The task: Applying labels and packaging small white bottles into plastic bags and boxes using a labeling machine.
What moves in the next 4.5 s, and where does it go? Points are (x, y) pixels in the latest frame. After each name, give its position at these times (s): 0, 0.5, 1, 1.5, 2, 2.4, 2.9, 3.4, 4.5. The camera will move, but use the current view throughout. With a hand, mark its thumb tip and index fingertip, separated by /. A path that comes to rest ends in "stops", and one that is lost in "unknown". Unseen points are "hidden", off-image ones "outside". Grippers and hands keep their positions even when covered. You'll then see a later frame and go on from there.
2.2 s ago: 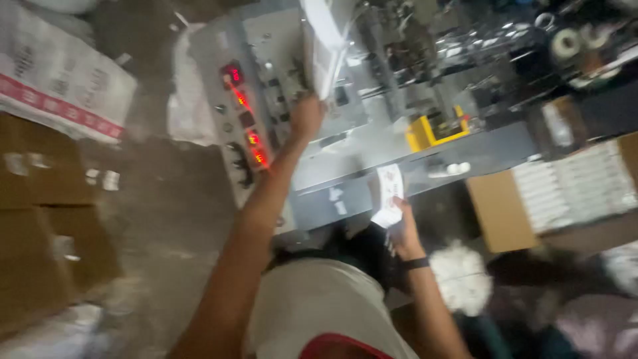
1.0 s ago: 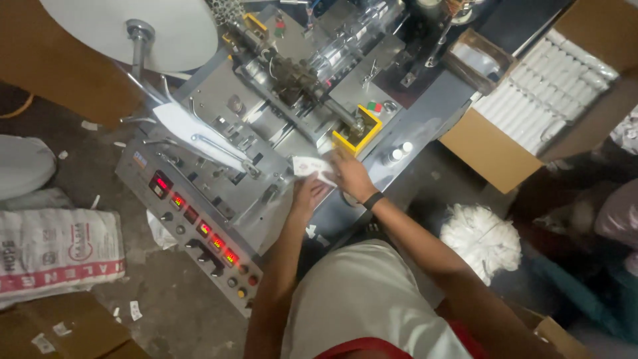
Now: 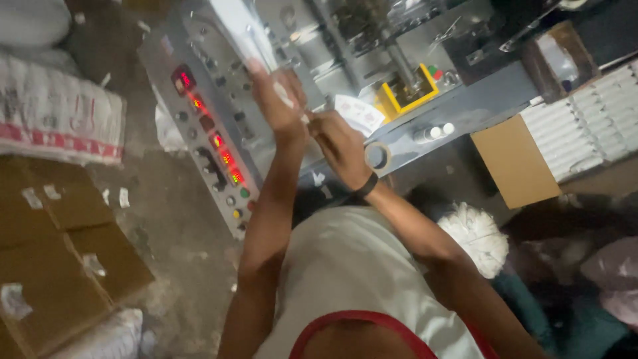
bundle of white curved paper blanks: (289, 102) (311, 152) (316, 153) (316, 153) (312, 154) (315, 151) (313, 151) (310, 151) hidden
left hand: (245, 75)/(285, 103) (303, 168)/(303, 153) (296, 103)/(311, 101) (267, 75)/(290, 93) (300, 170)/(303, 154) (317, 157)/(310, 137) (261, 100)/(284, 107) (304, 167)/(304, 151) (238, 91)/(265, 98)
right hand: (314, 135)/(313, 128) (355, 136)/(351, 125) (331, 154)/(326, 121) (308, 135)/(312, 132) (338, 148)/(335, 132) (363, 124)/(364, 101) (308, 159)/(301, 143) (328, 154)/(324, 137) (298, 149)/(298, 136)

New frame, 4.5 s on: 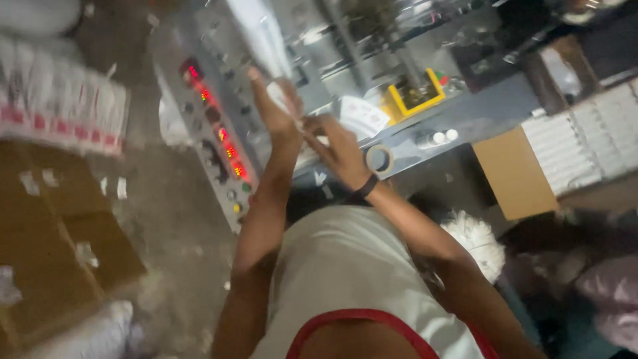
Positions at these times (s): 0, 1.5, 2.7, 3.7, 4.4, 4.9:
bundle of white curved paper blanks: hidden (308, 145) hidden (313, 134) (304, 151) (315, 135)
left hand: (250, 78)/(276, 87) (263, 55)/(282, 75) (266, 92)/(286, 95) (305, 149)/(301, 133) (251, 77)/(274, 90) (304, 150)/(305, 134)
right hand: (306, 140)/(308, 127) (309, 122)/(310, 114) (308, 154)/(301, 119) (371, 126)/(374, 108) (307, 134)/(305, 127) (363, 126)/(361, 108)

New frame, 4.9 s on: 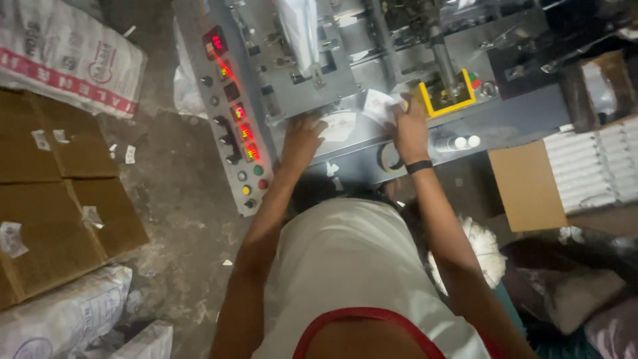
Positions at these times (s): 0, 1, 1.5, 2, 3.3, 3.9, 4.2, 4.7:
bundle of white curved paper blanks: (337, 128) (328, 145) (335, 134) (343, 127) (340, 130) (335, 143) (332, 151) (341, 128)
left hand: (323, 141)/(325, 125) (272, 56)/(296, 88) (322, 142)/(322, 128) (329, 128)/(323, 117) (326, 139)/(326, 123) (312, 86)/(329, 92) (288, 56)/(315, 90) (328, 138)/(328, 125)
right hand: (387, 123)/(387, 104) (325, 130)/(331, 120) (346, 138)/(347, 122) (394, 122)/(397, 107) (395, 123)/(401, 105) (340, 154)/(339, 115) (338, 134)/(341, 129) (390, 120)/(385, 104)

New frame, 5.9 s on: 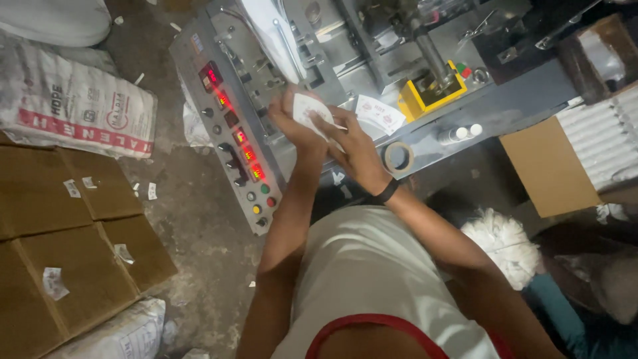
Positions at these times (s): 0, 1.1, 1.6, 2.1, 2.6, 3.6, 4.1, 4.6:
bundle of white curved paper blanks: hidden (333, 137) (329, 138) (324, 140) (338, 174) (303, 143) (294, 149) (291, 147)
left hand: (273, 101)/(301, 96) (324, 149)/(324, 128) (282, 104)/(307, 111) (316, 142)/(304, 134) (332, 186)/(340, 175) (327, 162)/(303, 133) (320, 165)/(305, 151) (292, 155)/(286, 142)
right hand: (328, 149)/(314, 116) (382, 124)/(387, 104) (329, 161)/(320, 137) (346, 142)/(337, 119) (326, 161)/(325, 149) (308, 163)/(304, 117) (285, 157)/(282, 122) (288, 162)/(289, 132)

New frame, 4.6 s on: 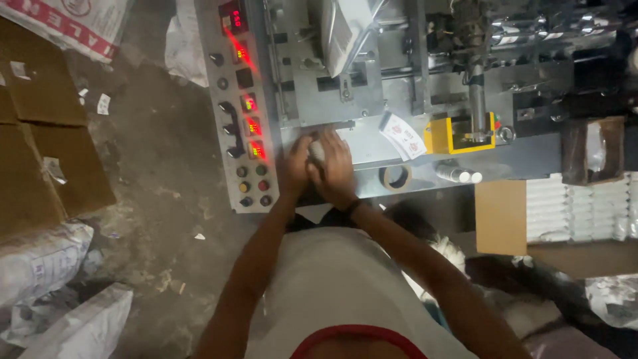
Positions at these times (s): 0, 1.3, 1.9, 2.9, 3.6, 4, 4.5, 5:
bundle of white curved paper blanks: (317, 151) (342, 153) outside hidden hidden hidden hidden hidden
small bundle of white curved paper blanks: hidden hidden hidden (393, 181) (361, 178) (364, 180) (379, 195) (364, 153)
left hand: (311, 153)/(309, 137) (325, 167)/(318, 126) (345, 87)/(333, 70) (361, 113)/(374, 116) (349, 164)/(342, 154) (335, 176)/(341, 165) (342, 110)/(361, 116) (341, 104)/(355, 128)
right hand: (309, 165)/(322, 135) (347, 196)/(361, 154) (385, 56)/(385, 14) (377, 189)/(387, 163) (362, 178)/(360, 162) (411, 164)/(419, 150) (367, 196)/(377, 169) (363, 177)/(377, 161)

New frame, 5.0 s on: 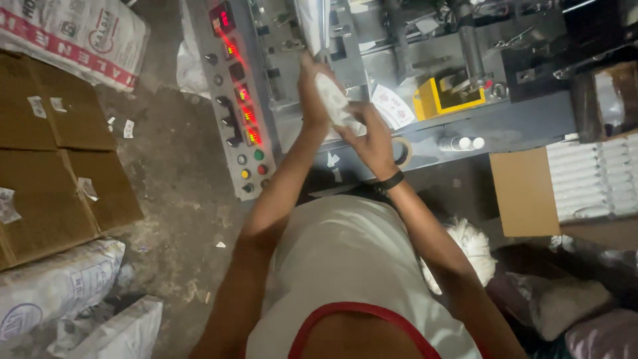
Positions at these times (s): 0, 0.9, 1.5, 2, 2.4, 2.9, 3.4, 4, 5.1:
small bundle of white curved paper blanks: (336, 103) (349, 120) (335, 121) (332, 131) (340, 127) (349, 125) (344, 126) (339, 126) (333, 134)
left hand: (309, 61)/(327, 84) (353, 128)/(355, 114) (344, 124)/(348, 123) (322, 154)/(325, 136) (319, 142)/(323, 125) (347, 116)/(343, 101) (304, 53)/(319, 74) (325, 139)/(325, 125) (284, 43)/(312, 76)
right hand: (339, 127)/(350, 108) (366, 148)/(367, 132) (347, 138)/(359, 136) (343, 146)/(343, 128) (358, 129)/(364, 112) (396, 113)/(405, 95) (343, 129)/(344, 114) (381, 120)/(388, 104) (337, 114)/(343, 110)

